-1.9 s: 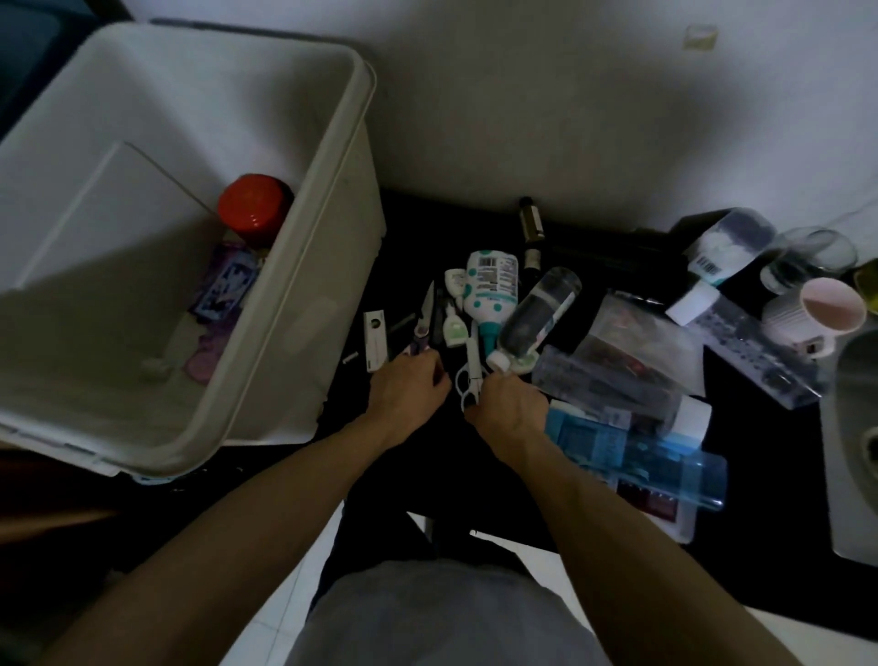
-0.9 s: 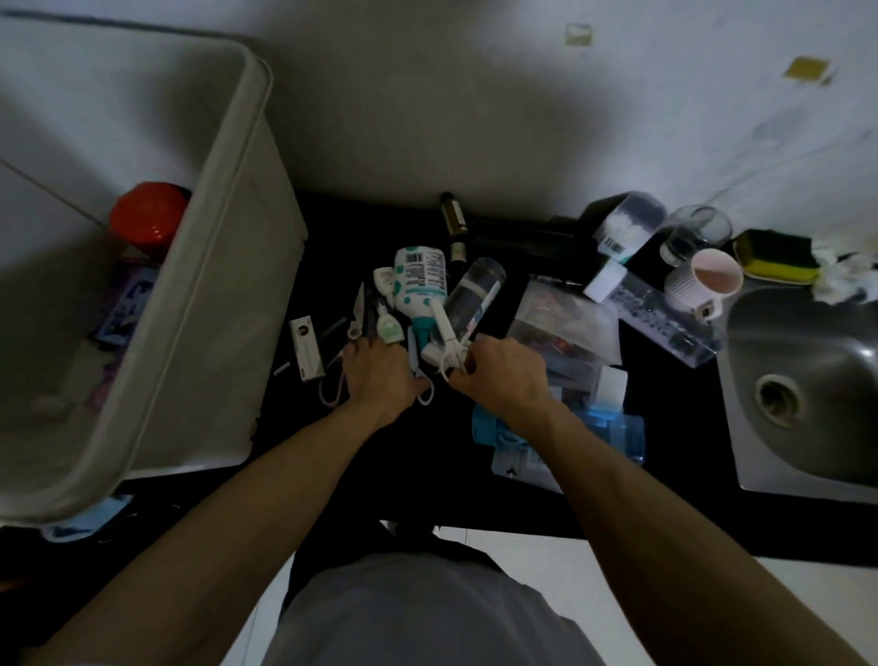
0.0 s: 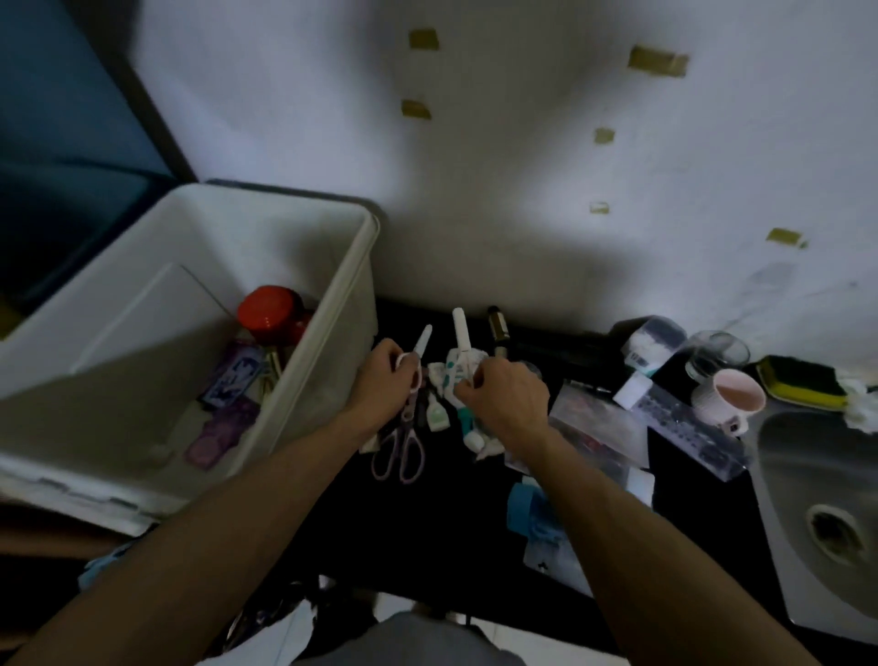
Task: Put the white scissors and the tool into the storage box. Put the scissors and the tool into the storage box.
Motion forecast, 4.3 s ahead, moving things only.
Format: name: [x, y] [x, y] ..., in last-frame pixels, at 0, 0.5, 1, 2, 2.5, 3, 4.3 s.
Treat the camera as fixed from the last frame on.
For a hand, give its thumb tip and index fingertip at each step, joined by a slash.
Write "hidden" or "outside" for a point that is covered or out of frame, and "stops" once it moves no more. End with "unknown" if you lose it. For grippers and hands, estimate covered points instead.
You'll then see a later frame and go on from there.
white scissors with blade cover: [464, 346] [445, 276] [258, 236] [258, 378] [258, 427] [261, 441] [261, 441]
small white scissors: [414, 356] [382, 238] [175, 224] [210, 411] [216, 444] stops
left hand: [419, 348]/[404, 368] [389, 245]/[393, 258] [193, 227]/[195, 246] [225, 399]/[220, 398] [220, 440]/[225, 437] [255, 328]/[231, 330] [428, 313]/[413, 320]
right hand: [461, 379]/[484, 389] [432, 302]/[458, 324] [237, 257]/[273, 286] [254, 409]/[276, 398] [240, 436]/[265, 418] [250, 346]/[260, 346] [467, 375]/[477, 375]

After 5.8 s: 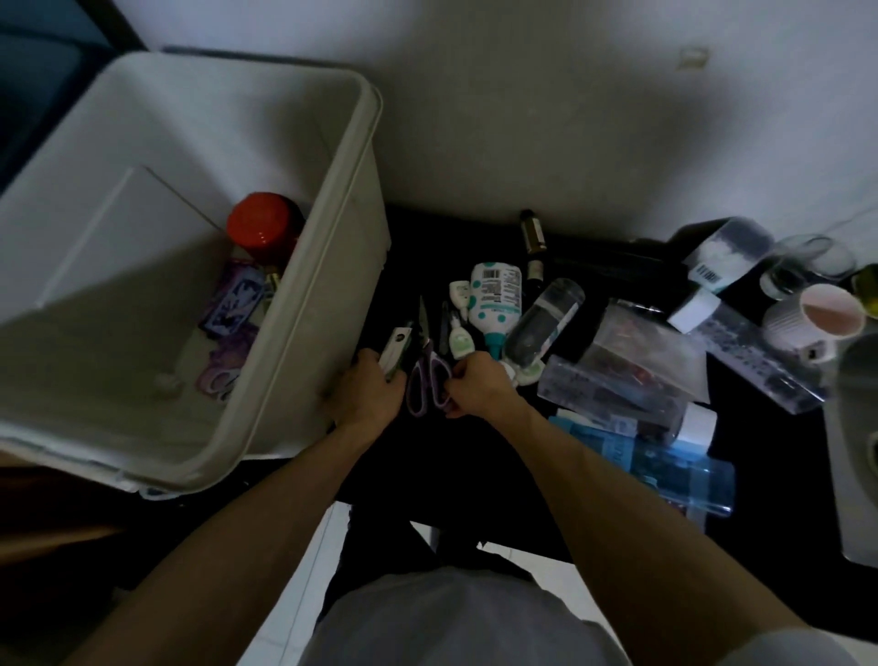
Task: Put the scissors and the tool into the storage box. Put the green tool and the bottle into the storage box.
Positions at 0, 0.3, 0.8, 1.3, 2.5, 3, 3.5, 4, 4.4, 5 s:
purple-handled kitchen scissors: [428, 357] [448, 337] [478, 237] [323, 48] [244, 336] [263, 350] [261, 358] stops
flat white cutter tool: [394, 352] [405, 317] [447, 196] [243, 26] hidden [210, 343] [205, 353] stops
left hand: [399, 370]/[381, 366] [407, 332]/[394, 328] [435, 216]/[428, 202] [243, 72]/[235, 48] unknown
right hand: [453, 385]/[456, 394] [472, 365]/[478, 370] [505, 279]/[505, 280] [368, 154]/[363, 152] [244, 327]/[269, 321] [260, 347]/[282, 342] [231, 287]/[239, 275] [324, 154]/[333, 140] [474, 261]/[482, 255] [486, 353]/[495, 345]

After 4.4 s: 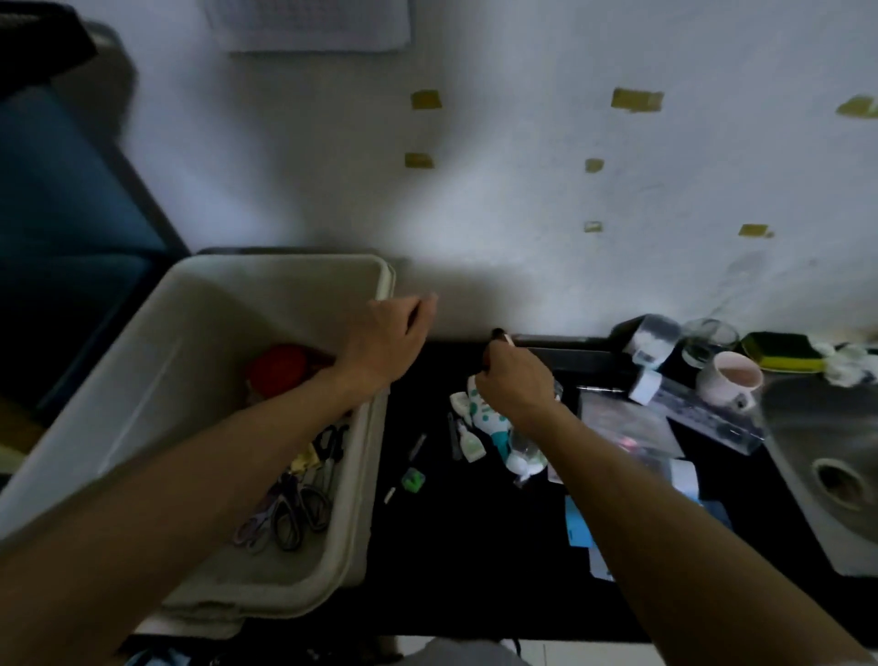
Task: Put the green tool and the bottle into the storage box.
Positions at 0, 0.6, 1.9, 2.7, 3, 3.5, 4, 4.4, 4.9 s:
small green tool: [413, 479] [413, 479] [439, 490] [475, 356] [431, 299] [281, 323] [235, 415] hidden hidden
small white and green bottle: [471, 444] [471, 444] hidden [508, 343] [472, 307] [328, 300] [271, 411] [294, 444] [320, 480]
left hand: [433, 294]/[416, 331] [456, 424]/[439, 433] [441, 492]/[420, 480] [475, 355]/[458, 353] [433, 306]/[419, 301] [295, 334]/[289, 309] [241, 425]/[233, 414] [245, 469]/[244, 446] [265, 431]/[255, 424]
right hand: [486, 372]/[489, 367] [504, 446]/[507, 439] [464, 462]/[456, 444] [511, 369]/[512, 360] [475, 333]/[476, 324] [325, 320]/[336, 309] [259, 416]/[271, 409] [285, 453]/[297, 442] [284, 417]/[288, 404]

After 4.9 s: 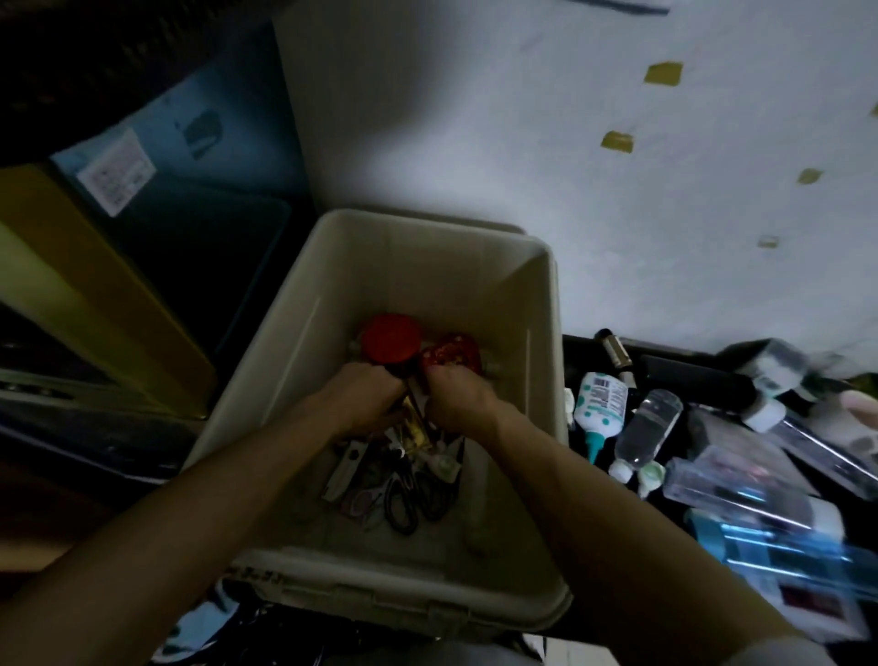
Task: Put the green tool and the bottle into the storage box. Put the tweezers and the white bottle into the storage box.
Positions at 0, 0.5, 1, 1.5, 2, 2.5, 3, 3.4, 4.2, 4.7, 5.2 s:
black scissors: [553, 450] [553, 450] [553, 450] [553, 450] [553, 450] [553, 450] [549, 450] [557, 465] [634, 320] [514, 278] [375, 394]
small white and green bottle: [650, 477] [650, 477] [650, 477] [650, 477] [650, 477] [638, 494] [625, 511] [624, 497] [657, 376] [581, 310] [452, 402]
left hand: [406, 409]/[390, 399] [506, 303]/[489, 300] [670, 343]/[642, 338] [676, 423]/[652, 405] [611, 481]/[595, 469] [579, 478]/[556, 466] [581, 462]/[565, 477] [591, 485]/[565, 488] [672, 345]/[630, 352] [539, 295]/[510, 312] [393, 400]/[360, 394]
right hand: [428, 398]/[426, 383] [533, 318]/[531, 307] [703, 372]/[688, 355] [727, 456]/[721, 440] [687, 493]/[673, 463] [660, 486]/[652, 474] [644, 493]/[628, 471] [647, 508]/[631, 475] [668, 394]/[674, 362] [584, 326]/[598, 296] [446, 402]/[475, 403]

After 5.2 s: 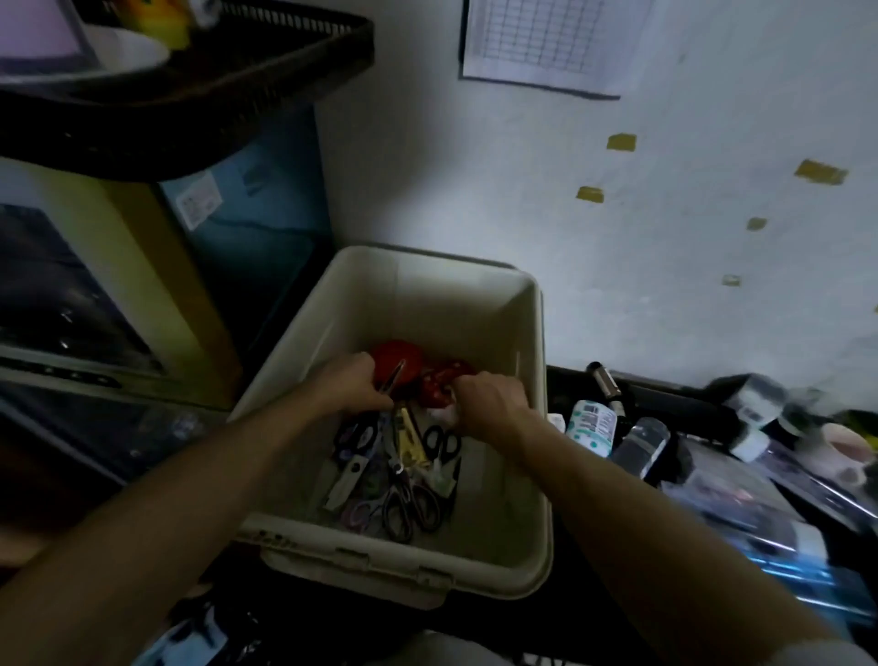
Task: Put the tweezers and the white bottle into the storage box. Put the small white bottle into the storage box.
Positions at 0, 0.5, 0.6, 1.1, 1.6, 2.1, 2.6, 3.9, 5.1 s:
black scissors: [377, 405] [328, 496] [335, 497] [345, 508] stops
small white and green bottle: [447, 412] [415, 469] [409, 480] [380, 531] stops
thin black pen: [527, 477] [527, 477] [527, 477] [527, 477] [527, 477] [527, 477] [527, 477] [527, 468] [621, 342]
tiny white bottle: [556, 422] [556, 422] [556, 422] [556, 422] [556, 422] [556, 422] [556, 422] [534, 448] [623, 324]
left hand: [394, 406]/[365, 400] [356, 483]/[336, 471] [364, 484]/[341, 473] [372, 430]/[354, 438] [465, 330]/[453, 337] [593, 347]/[576, 349] [595, 414]/[572, 406] [527, 475]/[517, 478] [635, 337]/[621, 348]
right hand: [441, 410]/[467, 411] [403, 489]/[422, 469] [395, 502]/[413, 478] [400, 466]/[417, 456] [486, 336]/[495, 343] [623, 387]/[614, 382] [626, 442]/[617, 425] [552, 454]/[536, 421] [629, 340]/[640, 309]

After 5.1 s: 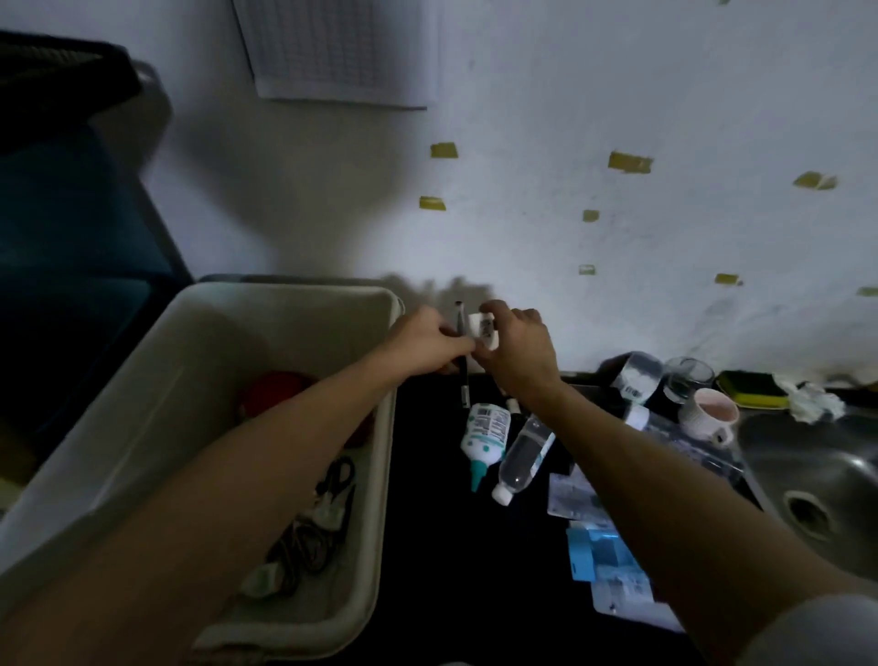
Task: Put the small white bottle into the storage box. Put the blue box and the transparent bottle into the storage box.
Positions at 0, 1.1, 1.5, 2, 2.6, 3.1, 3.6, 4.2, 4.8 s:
thin black pen: [462, 352] [286, 449] [313, 475] [312, 479] [312, 479] hidden hidden hidden hidden
tiny white bottle: [481, 328] [329, 422] [335, 453] [343, 490] [343, 490] hidden hidden hidden hidden
transparent bottle with white cap: [583, 499] [583, 499] [583, 499] [583, 499] [583, 499] [583, 499] [583, 499] [618, 504] [621, 494]
translucent blue box: [606, 556] [606, 556] [606, 556] [606, 556] [606, 556] [606, 556] [606, 556] [679, 570] [662, 564]
left hand: [470, 346]/[460, 358] [282, 460]/[268, 469] [309, 446]/[293, 453] [303, 392]/[301, 407] [379, 320]/[366, 341] [539, 383]/[524, 392] [612, 505]/[597, 497] [653, 590]/[637, 545] [642, 595]/[627, 534]
right hand: [478, 346]/[486, 314] [303, 430]/[314, 409] [319, 445]/[324, 434] [317, 399]/[328, 386] [481, 389]/[482, 359] [606, 450]/[598, 425] [667, 514]/[662, 488] [666, 531]/[675, 497] [657, 518]/[664, 473]

